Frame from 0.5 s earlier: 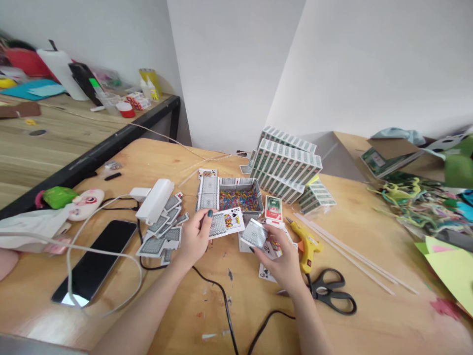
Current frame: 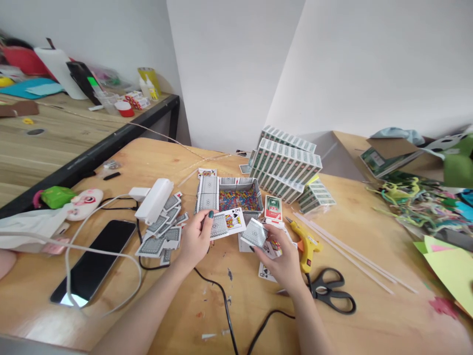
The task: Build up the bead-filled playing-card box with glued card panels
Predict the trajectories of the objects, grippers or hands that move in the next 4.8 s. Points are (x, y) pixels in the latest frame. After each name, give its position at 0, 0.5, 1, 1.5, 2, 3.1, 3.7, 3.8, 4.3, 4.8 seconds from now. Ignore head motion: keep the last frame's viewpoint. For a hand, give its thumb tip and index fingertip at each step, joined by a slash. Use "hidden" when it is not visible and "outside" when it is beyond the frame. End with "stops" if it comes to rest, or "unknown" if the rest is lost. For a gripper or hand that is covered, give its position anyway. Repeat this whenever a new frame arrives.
long glued playing-card panel: (225, 224) (227, 231) (230, 240) (231, 243) (233, 246) (238, 251) (236, 248) (237, 246) (236, 248) (241, 240)
cut card piece with gray patterned back: (255, 234) (253, 236) (253, 248) (256, 250) (257, 255) (251, 256) (247, 253) stops
left hand: (211, 216)/(216, 212) (218, 222)/(224, 219) (222, 227)/(225, 228) (224, 229)/(227, 231) (228, 230)/(230, 235) (235, 235)/(238, 238) (228, 232)/(234, 231) (228, 231)/(234, 228) (229, 233)/(234, 229) (244, 254)/(243, 232)
right hand: (258, 247)/(264, 227) (256, 249)/(262, 229) (244, 258)/(249, 230) (248, 260)/(249, 236) (249, 265)/(249, 240) (242, 268)/(244, 240) (239, 261)/(243, 236) (239, 261)/(244, 235) (237, 262)/(242, 237) (251, 256)/(241, 246)

